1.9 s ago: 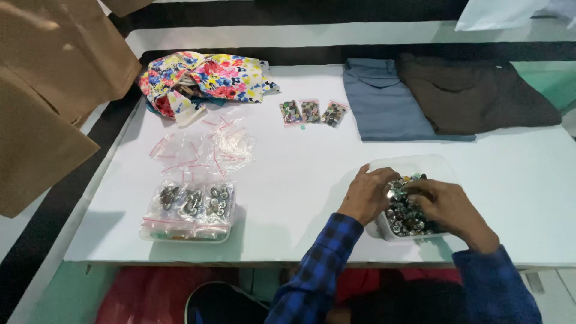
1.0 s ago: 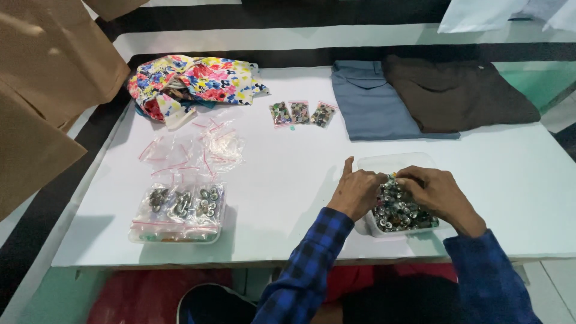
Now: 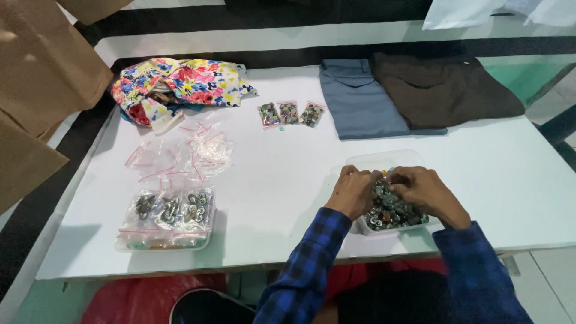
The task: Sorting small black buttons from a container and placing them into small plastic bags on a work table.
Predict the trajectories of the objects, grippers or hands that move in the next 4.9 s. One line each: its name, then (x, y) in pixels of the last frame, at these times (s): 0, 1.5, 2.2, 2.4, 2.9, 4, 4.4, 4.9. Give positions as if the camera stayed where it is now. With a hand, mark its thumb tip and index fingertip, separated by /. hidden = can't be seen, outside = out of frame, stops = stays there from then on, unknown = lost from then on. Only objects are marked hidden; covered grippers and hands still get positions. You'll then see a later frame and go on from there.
left hand: (368, 195)/(380, 179) (367, 200)/(380, 187) (379, 196)/(388, 184) (378, 192)/(381, 191) (388, 195)/(395, 182) (384, 190)/(388, 188) (375, 191)/(381, 190) (383, 192)/(387, 189)
right hand: (392, 187)/(386, 179) (411, 182)/(404, 173) (396, 190)/(391, 184) (393, 185)/(386, 180) (397, 188)/(389, 173) (409, 185)/(399, 183) (407, 194)/(398, 192) (399, 189)/(389, 185)

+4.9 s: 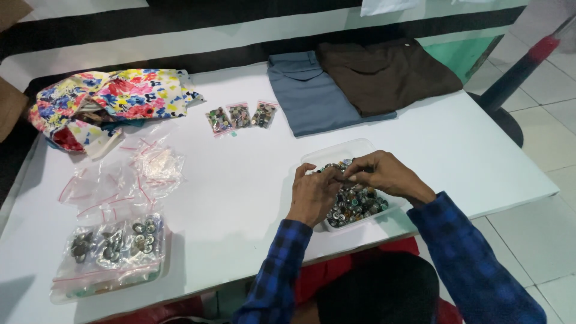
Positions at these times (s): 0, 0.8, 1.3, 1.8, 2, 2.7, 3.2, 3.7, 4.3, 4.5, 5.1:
small black button: hidden (235, 205) (245, 216) stops
small black button: hidden (249, 200) (253, 213) (249, 214) (248, 215) (249, 214) (250, 214) stops
left hand: (337, 184)/(340, 180) (233, 207)/(231, 204) (241, 218)/(243, 215) (241, 221)/(242, 215) (242, 221)/(242, 214) (243, 221)/(241, 213) (243, 221)/(241, 212) (246, 225)/(238, 207) (322, 197)/(324, 188) (330, 187)/(335, 185) (326, 190)/(333, 180)
right hand: (350, 179)/(340, 177) (254, 200)/(246, 196) (255, 214)/(252, 209) (251, 217)/(247, 209) (250, 218)/(246, 210) (251, 218)/(248, 209) (251, 218)/(248, 210) (253, 220)/(253, 203) (358, 173)/(347, 172) (346, 183)/(340, 171) (349, 180)/(342, 178)

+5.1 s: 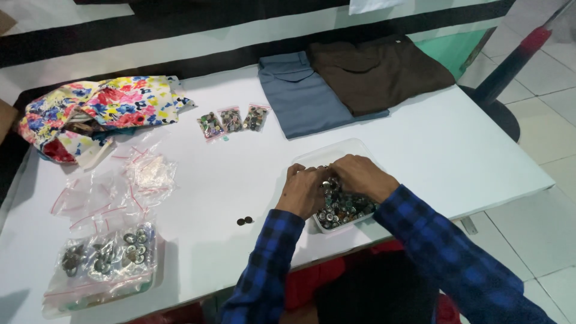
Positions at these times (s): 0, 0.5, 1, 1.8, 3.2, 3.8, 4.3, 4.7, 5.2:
left hand: (321, 191)/(328, 181) (329, 184)/(329, 172) (324, 177)/(328, 170) (327, 184)/(327, 182) (326, 179)/(330, 176) (324, 181)/(326, 173) (331, 186)/(331, 175) (328, 181)/(333, 177) (327, 182)/(331, 180)
right hand: (345, 180)/(338, 178) (332, 177)/(324, 181) (344, 182)/(340, 179) (340, 181)/(335, 178) (339, 181)/(330, 166) (338, 179)/(331, 168) (336, 185)/(332, 173) (357, 191)/(354, 192) (347, 179)/(343, 177)

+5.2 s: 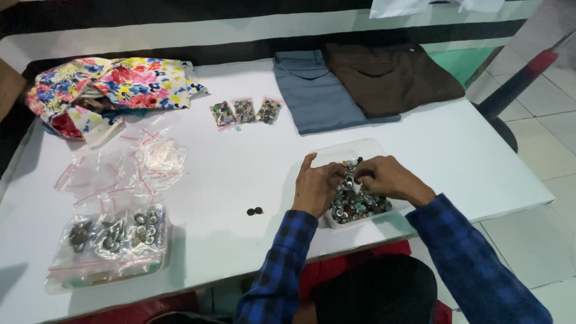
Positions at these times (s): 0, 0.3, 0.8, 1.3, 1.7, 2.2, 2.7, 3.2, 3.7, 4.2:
small black button: hidden (345, 172) (333, 171) (250, 221) (249, 219) (246, 220) (246, 220) (245, 219) (250, 219) (250, 219)
small black button: hidden (351, 173) (337, 170) (257, 219) stops
left hand: (338, 178)/(342, 176) (341, 178)/(345, 176) (334, 173)/(334, 170) (254, 223)/(250, 219) (248, 222)/(248, 218) (249, 223)/(244, 216) (250, 224)/(242, 210) (248, 222)/(244, 211) (252, 229)/(243, 212) (328, 205)/(332, 195)
right hand: (359, 176)/(354, 175) (353, 177)/(346, 171) (340, 171)/(338, 162) (262, 217)/(256, 215) (258, 221)/(255, 216) (259, 223)/(260, 207) (257, 220)/(258, 206) (257, 221)/(258, 206) (259, 219)/(266, 200) (361, 193)/(354, 190)

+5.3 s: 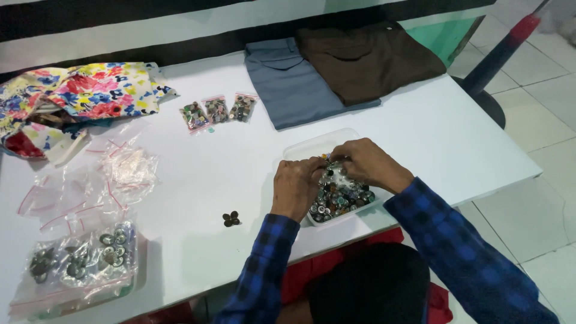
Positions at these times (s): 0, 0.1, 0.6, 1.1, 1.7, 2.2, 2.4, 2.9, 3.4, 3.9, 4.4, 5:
small black button: hidden hidden hidden hidden hidden hidden hidden hidden (321, 165) (294, 182) (228, 239) (224, 235)
small black button: hidden hidden hidden hidden hidden hidden hidden (327, 164) (326, 164) (298, 179) (235, 236) (233, 231)
left hand: (319, 172)/(324, 165) (320, 172)/(325, 165) (319, 170)/(324, 166) (316, 170)/(320, 165) (315, 171)/(321, 166) (316, 173)/(321, 166) (315, 172)/(319, 166) (317, 173)/(321, 169) (317, 173)/(321, 168) (293, 185)/(297, 187) (227, 241)/(223, 240) (225, 240)/(219, 233)
right hand: (343, 162)/(331, 159) (335, 170)/(329, 166) (332, 169)/(328, 168) (330, 163)/(327, 164) (351, 162)/(343, 163) (350, 168)/(345, 166) (345, 175)/(342, 165) (333, 173)/(327, 165) (328, 172)/(322, 159) (305, 181)/(296, 173) (238, 235)/(233, 232) (235, 237)/(233, 224)

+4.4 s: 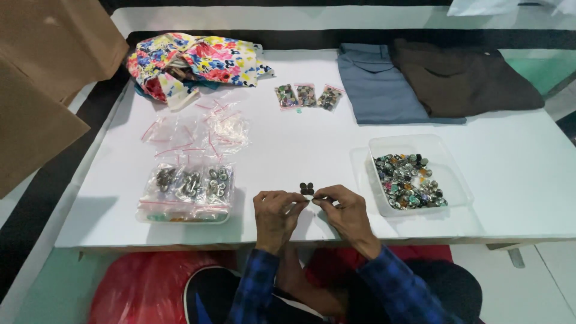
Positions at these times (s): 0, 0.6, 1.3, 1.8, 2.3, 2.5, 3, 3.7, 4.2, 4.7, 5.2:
left hand: (304, 203)/(304, 200) (301, 202)/(299, 194) (303, 201)/(298, 189) (303, 198)/(298, 190) (304, 199)/(297, 190) (303, 200)/(298, 190) (303, 200)/(299, 191) (300, 200)/(297, 192) (300, 199)/(296, 192) (301, 200)/(297, 193) (356, 189)/(355, 181)
right hand: (316, 200)/(314, 195) (310, 202)/(312, 191) (311, 199)/(313, 186) (310, 199)/(313, 187) (313, 201)/(313, 187) (311, 201)/(311, 188) (311, 201)/(312, 188) (311, 199)/(312, 187) (311, 199)/(312, 186) (312, 198)/(313, 186) (372, 196)/(373, 185)

